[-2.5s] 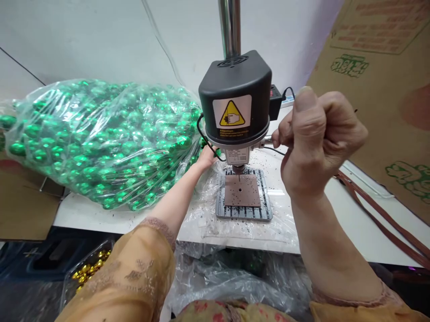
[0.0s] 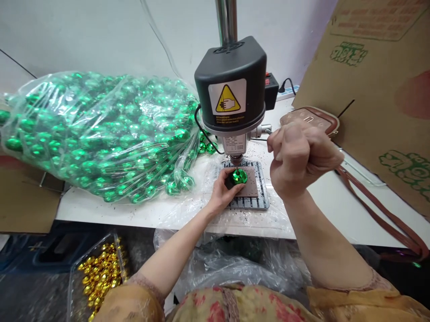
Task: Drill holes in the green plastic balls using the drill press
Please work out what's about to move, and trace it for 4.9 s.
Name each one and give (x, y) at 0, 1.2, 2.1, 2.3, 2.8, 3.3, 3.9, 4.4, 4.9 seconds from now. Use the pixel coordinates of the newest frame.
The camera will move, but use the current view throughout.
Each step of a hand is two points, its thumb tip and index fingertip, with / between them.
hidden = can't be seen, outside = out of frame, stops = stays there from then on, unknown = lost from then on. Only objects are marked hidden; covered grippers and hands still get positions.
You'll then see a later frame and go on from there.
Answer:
shiny green plastic ball: hidden hidden hidden (211, 140) (204, 164) (217, 181) (231, 171) (238, 175) (239, 176)
drill press feed lever: (270, 136) (271, 139) (269, 128) (269, 127) (269, 128) stops
left hand: (246, 182)/(236, 171) (246, 182)/(236, 170) (205, 158)/(213, 151) (212, 153)/(219, 146) (197, 156)/(201, 156) (221, 184)/(220, 174) (234, 176)/(227, 164) (242, 181)/(235, 170) (245, 183)/(235, 170)
right hand: (290, 128)/(293, 162) (278, 149)/(289, 176) (295, 72)/(296, 125) (296, 72)/(293, 126) (295, 83)/(292, 133) (295, 91)/(288, 133) (297, 94)/(293, 138) (295, 99)/(281, 138) (293, 93)/(291, 140)

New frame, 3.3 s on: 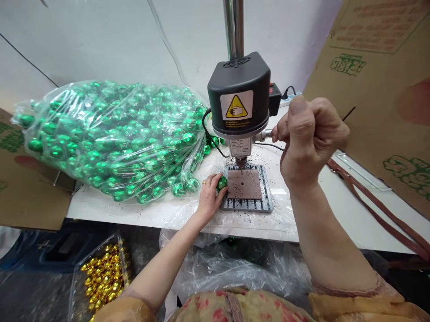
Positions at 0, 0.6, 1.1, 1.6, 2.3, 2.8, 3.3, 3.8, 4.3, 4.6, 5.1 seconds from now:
shiny green plastic ball: (222, 182) (236, 173) (242, 177) (244, 178) (244, 178) (244, 179) (244, 178) (244, 180) (235, 180) (232, 181) (253, 246)
left hand: (226, 185)/(224, 176) (239, 178)/(232, 167) (247, 183)/(239, 172) (249, 185)/(239, 173) (249, 185)/(241, 173) (249, 185)/(241, 173) (249, 185)/(241, 173) (249, 186)/(241, 174) (243, 184)/(230, 176) (241, 183)/(228, 178) (255, 267)/(265, 252)
right hand: (295, 100)/(290, 136) (297, 102)/(294, 140) (295, 106)/(284, 140) (293, 101)/(293, 142) (288, 134)/(298, 165) (281, 149)/(291, 174) (282, 148)/(294, 173) (291, 55)/(297, 108) (294, 57)/(298, 109) (292, 59)/(298, 110) (293, 64)/(296, 113)

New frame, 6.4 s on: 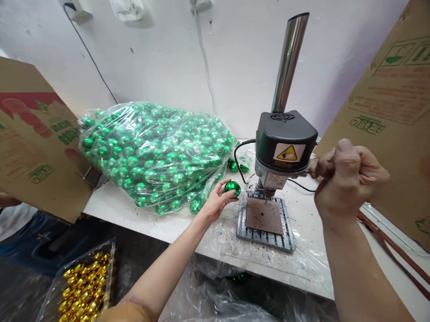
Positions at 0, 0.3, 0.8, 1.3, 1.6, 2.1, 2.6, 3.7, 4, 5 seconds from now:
shiny green plastic ball: (232, 189) (246, 201) (260, 203) (266, 208) (266, 208) (266, 208) (266, 208) (255, 206) (255, 212) hidden
drill press feed lever: (310, 170) (313, 174) (318, 174) (319, 175) (316, 176) (313, 176) (312, 178) (313, 172) (314, 173) (311, 168)
left hand: (236, 190)/(232, 182) (248, 198)/(239, 195) (262, 204)/(254, 194) (271, 216)/(263, 201) (272, 216)/(263, 201) (272, 216)/(264, 202) (272, 216)/(264, 202) (262, 211)/(249, 202) (262, 218)/(257, 209) unknown
right hand: (338, 142)/(337, 172) (342, 141)/(340, 171) (353, 141)/(339, 171) (357, 142)/(343, 170) (349, 157)/(342, 186) (337, 176)/(336, 203) (330, 185)/(332, 211) (341, 128)/(340, 162) (348, 130)/(340, 161) (345, 142)/(335, 170)

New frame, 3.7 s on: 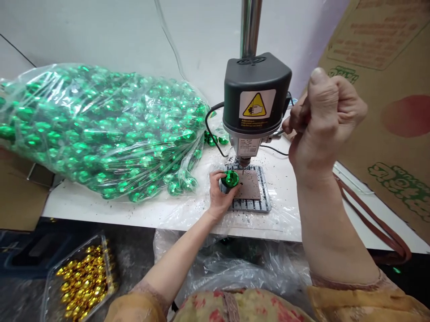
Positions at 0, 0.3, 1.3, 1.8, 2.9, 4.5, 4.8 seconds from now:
drill press feed lever: (283, 131) (283, 132) (280, 127) (283, 125) (290, 133) (282, 120) (326, 131)
left hand: (238, 182)/(225, 176) (239, 189)/(232, 181) unknown
right hand: (317, 63)/(312, 114) (326, 61)/(313, 113) (321, 83)/(306, 125) (317, 83)/(305, 126) (330, 80)/(311, 128) (285, 95)/(262, 101) (320, 96)/(309, 139)

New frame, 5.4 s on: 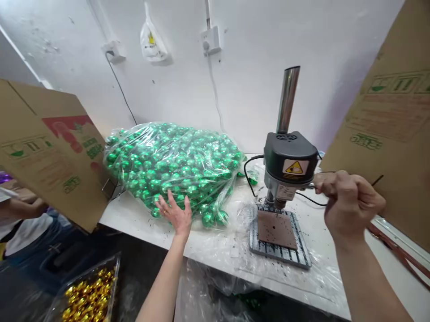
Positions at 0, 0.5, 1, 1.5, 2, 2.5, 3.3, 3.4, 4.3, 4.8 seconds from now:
shiny green plastic ball: hidden hidden hidden hidden hidden hidden (242, 206) (242, 210) (266, 213) (271, 215)
clear bag of green balls: (173, 172) (169, 168) (163, 166) (161, 169) (159, 169) (159, 169) (164, 165) stops
left hand: (186, 195)/(172, 187) (212, 183)/(205, 171) (227, 178)/(224, 166) (221, 178)/(224, 179) (241, 201)/(243, 193) (230, 209)/(232, 207) (236, 199)/(241, 196) (238, 201)/(244, 200) (270, 213)/(264, 204) (278, 220)/(269, 206)

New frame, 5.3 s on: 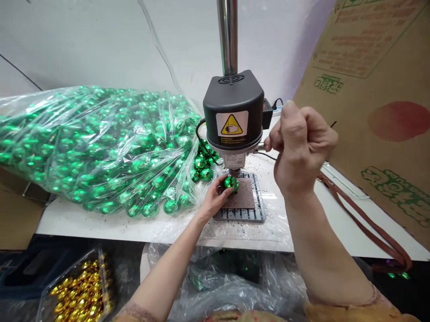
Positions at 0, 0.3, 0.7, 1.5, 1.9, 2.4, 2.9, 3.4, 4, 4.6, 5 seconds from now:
shiny green plastic ball: (230, 183) (234, 186) (237, 189) (237, 189) (238, 189) (237, 189) (237, 189) (238, 232) hidden hidden hidden
shiny green plastic ball: (206, 174) (206, 174) (206, 174) (206, 174) (206, 174) (206, 174) (206, 174) (206, 174) (206, 174) (205, 174) (223, 185)
drill press feed lever: (266, 146) (266, 145) (266, 144) (265, 153) (265, 153) (265, 155) (266, 157) (265, 150) stops
left hand: (234, 187)/(229, 176) (238, 191)/(232, 178) (242, 195)/(236, 181) (243, 196)/(235, 182) (243, 196)/(235, 182) (243, 197)/(235, 182) (243, 197)/(235, 182) (246, 242)/(243, 224) (206, 177)/(207, 174) (210, 172)/(207, 168) (224, 182)/(220, 176)
right hand: (286, 107)/(288, 145) (292, 81)/(288, 130) (287, 86)/(288, 132) (281, 143)/(285, 176) (278, 153)/(290, 182) (274, 164)/(286, 188) (274, 168)/(287, 192) (286, 114)/(288, 151) (287, 117)/(287, 155) (288, 121)/(288, 159) (288, 124)/(287, 160)

